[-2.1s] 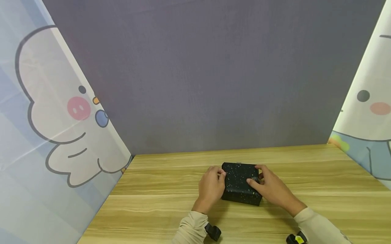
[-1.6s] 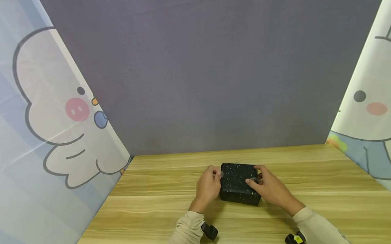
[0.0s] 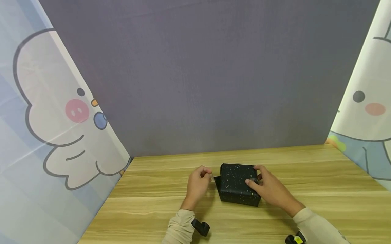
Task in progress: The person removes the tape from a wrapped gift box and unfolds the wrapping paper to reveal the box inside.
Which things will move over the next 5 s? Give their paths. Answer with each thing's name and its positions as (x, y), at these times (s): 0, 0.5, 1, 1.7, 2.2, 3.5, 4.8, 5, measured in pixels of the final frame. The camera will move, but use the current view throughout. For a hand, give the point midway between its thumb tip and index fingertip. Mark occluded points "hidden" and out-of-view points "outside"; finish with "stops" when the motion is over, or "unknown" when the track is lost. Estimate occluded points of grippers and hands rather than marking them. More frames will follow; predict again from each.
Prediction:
clear tape strip: (213, 176) (209, 179) (207, 180) (206, 181) hidden hidden hidden hidden
left hand: (210, 177) (207, 178) (205, 179) (204, 183) (210, 180) (224, 176) stops

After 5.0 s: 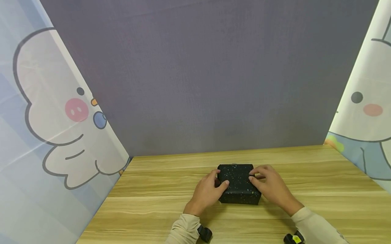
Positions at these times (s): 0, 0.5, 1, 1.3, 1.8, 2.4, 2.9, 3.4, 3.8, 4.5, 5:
clear tape strip: hidden hidden hidden hidden (255, 176) (253, 182) (255, 178) (257, 178) (259, 177) (264, 180) (269, 181)
right hand: (251, 179) (251, 181) (252, 181) (255, 180) (259, 179) (260, 181) (261, 179) (263, 179) (265, 179) (272, 178) (275, 178)

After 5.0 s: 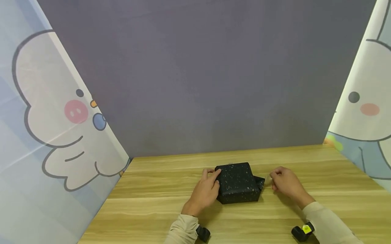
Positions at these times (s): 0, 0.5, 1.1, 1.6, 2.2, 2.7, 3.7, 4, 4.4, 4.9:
clear tape strip: (268, 180) (264, 180) (263, 180) hidden hidden (229, 160) stops
left hand: (220, 177) (219, 181) (219, 182) (219, 183) (218, 183) (222, 188) (227, 190) stops
right hand: (275, 177) (275, 179) (268, 182) (254, 186) (255, 182) (257, 177) (251, 176) (249, 177) (247, 180) (246, 181)

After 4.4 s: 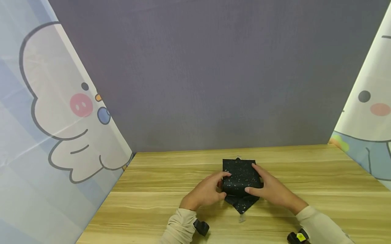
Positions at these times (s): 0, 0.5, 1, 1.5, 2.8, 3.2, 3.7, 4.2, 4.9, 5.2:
left hand: (229, 188) (229, 189) (229, 189) (231, 191) (236, 188) (235, 185) (230, 179) (230, 181) (233, 188) (233, 187)
right hand: (251, 177) (250, 178) (254, 182) (254, 181) (256, 182) (256, 182) (254, 179) (255, 178) (261, 178) (266, 178)

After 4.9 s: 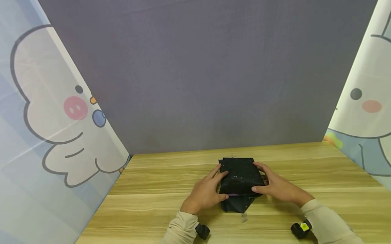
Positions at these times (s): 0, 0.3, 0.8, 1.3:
right hand: (256, 177) (261, 176) (258, 166) (256, 172)

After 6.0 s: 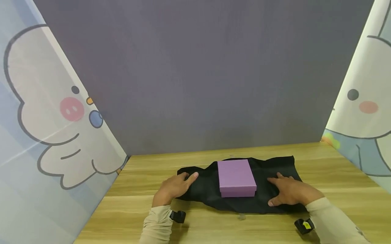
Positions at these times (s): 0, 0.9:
left hand: (193, 180) (198, 198)

